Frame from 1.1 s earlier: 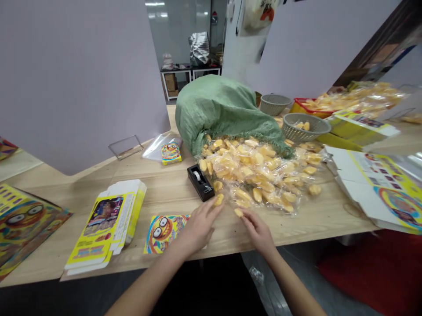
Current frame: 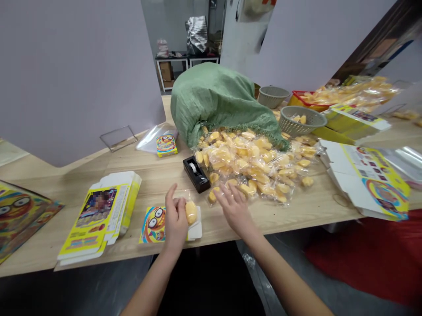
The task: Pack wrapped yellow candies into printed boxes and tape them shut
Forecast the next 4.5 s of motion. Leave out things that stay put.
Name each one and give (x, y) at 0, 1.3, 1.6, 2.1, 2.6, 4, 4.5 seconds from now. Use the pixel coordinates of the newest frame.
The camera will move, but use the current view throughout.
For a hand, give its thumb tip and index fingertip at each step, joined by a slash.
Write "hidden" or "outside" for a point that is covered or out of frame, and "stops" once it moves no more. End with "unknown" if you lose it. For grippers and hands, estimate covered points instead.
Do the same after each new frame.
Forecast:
printed yellow candy box: (165, 225) (168, 224) (167, 223) (168, 222) (167, 218) (179, 244) (174, 256)
black tape dispenser: (196, 174) (196, 174) (196, 174) (196, 174) (199, 180) (199, 184) (199, 184)
wrapped yellow candy: (191, 212) (196, 225) hidden hidden hidden hidden hidden
wrapped yellow candy: (214, 194) (192, 211) (193, 215) hidden hidden hidden hidden
left hand: (183, 197)/(180, 187) (178, 242)/(172, 206) (178, 240)/(171, 206) (177, 239)/(172, 205) (180, 235)/(171, 204) (172, 226)/(166, 208) (169, 229)/(175, 212)
right hand: (225, 200)/(217, 191) (194, 228)/(195, 208) (191, 222)/(189, 214) (179, 214)/(178, 217) (203, 191)/(211, 177) (186, 224)/(179, 212) (190, 230)/(178, 214)

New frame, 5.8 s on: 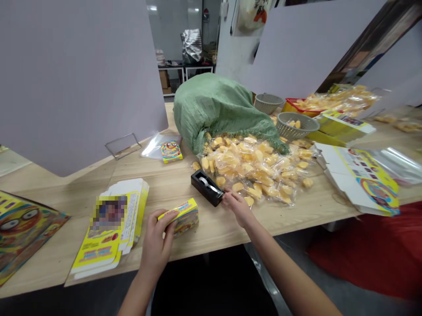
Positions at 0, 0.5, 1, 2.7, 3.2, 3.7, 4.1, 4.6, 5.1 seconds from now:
printed yellow candy box: (105, 226) (105, 226) (105, 226) (120, 216) (192, 224) (192, 250) (201, 254) (194, 259) (196, 266)
left hand: (172, 222)/(176, 214) (178, 221)/(185, 214) (181, 225)/(186, 213) (116, 253)/(124, 226) (180, 240)/(184, 231) (194, 270)/(201, 226) (189, 230)/(180, 207) (186, 229)/(177, 215) (190, 235)/(188, 222)
right hand: (224, 192)/(223, 199) (202, 216)/(202, 196) (191, 216)/(198, 193) (169, 168)/(162, 175) (215, 205)/(224, 191) (203, 236)/(209, 210) (209, 224)/(210, 215) (210, 218)/(199, 207) (213, 221)/(204, 201)

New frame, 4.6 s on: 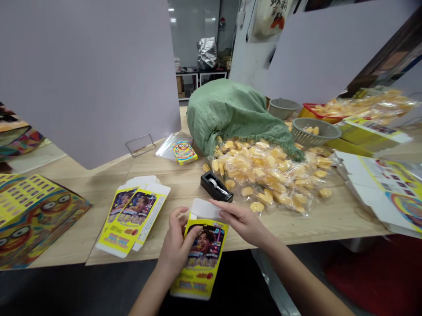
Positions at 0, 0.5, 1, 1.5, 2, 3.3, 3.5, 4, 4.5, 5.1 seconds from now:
printed yellow candy box: (202, 253) (203, 260) (204, 258) (202, 263) (204, 236) (199, 204) (196, 207) (198, 236) (207, 222) (216, 215)
left hand: (196, 225)/(187, 211) (199, 230)/(198, 218) (204, 229)/(192, 215) (200, 228)/(206, 218) (191, 219)/(192, 214) (190, 215)/(194, 209) (190, 217)/(198, 205) (186, 218)/(180, 207) (178, 235)/(162, 220) (227, 237)/(232, 227)
right hand: (219, 215)/(209, 205) (222, 219)/(214, 200) (217, 226)/(208, 212) (219, 230)/(206, 214) (228, 214)/(225, 198) (203, 206)/(210, 185) (204, 206)/(210, 186) (200, 218)/(198, 187) (224, 230)/(219, 217) (262, 202)/(264, 194)

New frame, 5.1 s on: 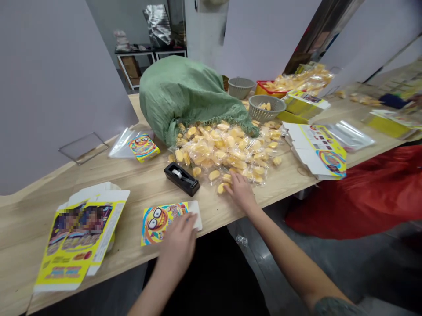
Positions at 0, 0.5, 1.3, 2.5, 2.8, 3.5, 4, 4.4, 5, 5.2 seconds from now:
wrapped yellow candy: (223, 188) (224, 208) hidden (206, 212) (210, 213) (348, 68) (264, 108) stops
wrapped yellow candy: hidden hidden (220, 188) (225, 186) (225, 186) (225, 186) (225, 186) (228, 208) (216, 216) (215, 221)
left hand: (195, 229)/(199, 217) (221, 219)/(225, 214) (227, 221)/(225, 219) (216, 200)/(220, 209) (219, 201)/(223, 210) (229, 211)/(228, 204) (223, 203)/(225, 192) (235, 216)/(225, 193) (188, 233)/(185, 206) (178, 238)/(171, 205)
right hand: (226, 184)/(227, 176) (233, 196)/(228, 186) (238, 196)/(225, 188) (228, 207)/(221, 202) (229, 205)/(222, 200) (325, 75)/(383, 38) (252, 185)/(250, 177) (238, 182)/(245, 175) (213, 210)/(210, 191) (213, 226)/(207, 207)

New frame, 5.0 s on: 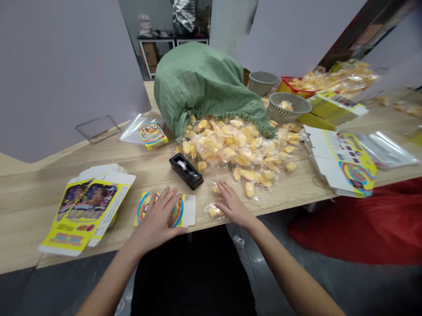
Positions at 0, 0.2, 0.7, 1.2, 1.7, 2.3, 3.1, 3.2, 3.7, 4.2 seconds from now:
printed yellow candy box: (162, 210) (166, 209) (161, 210) (161, 208) (159, 211) (159, 211) (159, 211) (159, 211) (157, 210) (153, 210)
wrapped yellow candy: (214, 212) (212, 216) (185, 203) hidden hidden hidden hidden hidden hidden hidden
wrapped yellow candy: (249, 189) (249, 189) (249, 189) (249, 189) (234, 179) (226, 189) (215, 204) (213, 206) (197, 215) (179, 209)
wrapped yellow candy: hidden hidden hidden hidden hidden (221, 186) (234, 182) (219, 186) (199, 201) hidden
left hand: (184, 223)/(184, 197) (174, 226)/(171, 193) (179, 229)/(174, 194) (175, 226)/(173, 193) (227, 190)/(233, 181) (221, 220)/(224, 204) (217, 216)/(221, 211) (214, 227)/(218, 212) (175, 225)/(170, 195) (176, 224)/(170, 195)
right hand: (213, 205)/(212, 186) (210, 221)/(207, 201) (184, 216)/(181, 201) (179, 201)/(174, 207) (235, 203)/(230, 197) (230, 194)/(225, 182) (231, 184)/(230, 182) (220, 193)/(219, 186) (200, 218)/(191, 208) (180, 219)/(175, 210)

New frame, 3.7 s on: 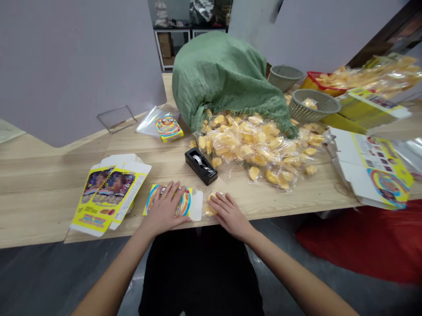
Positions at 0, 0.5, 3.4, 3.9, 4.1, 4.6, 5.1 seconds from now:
printed yellow candy box: (171, 202) (167, 201) (159, 205) (162, 204) (162, 204) (169, 208) (199, 219)
wrapped yellow candy: (210, 211) (193, 203) (184, 211) hidden hidden hidden hidden
wrapped yellow candy: (212, 197) hidden (213, 198) (189, 200) (188, 198) hidden hidden
right hand: (213, 213)/(205, 203) (193, 213)/(189, 203) (202, 198)/(203, 197) (191, 201)/(184, 196) (191, 200)/(186, 194) (177, 204)/(176, 201) (218, 194)/(209, 181)

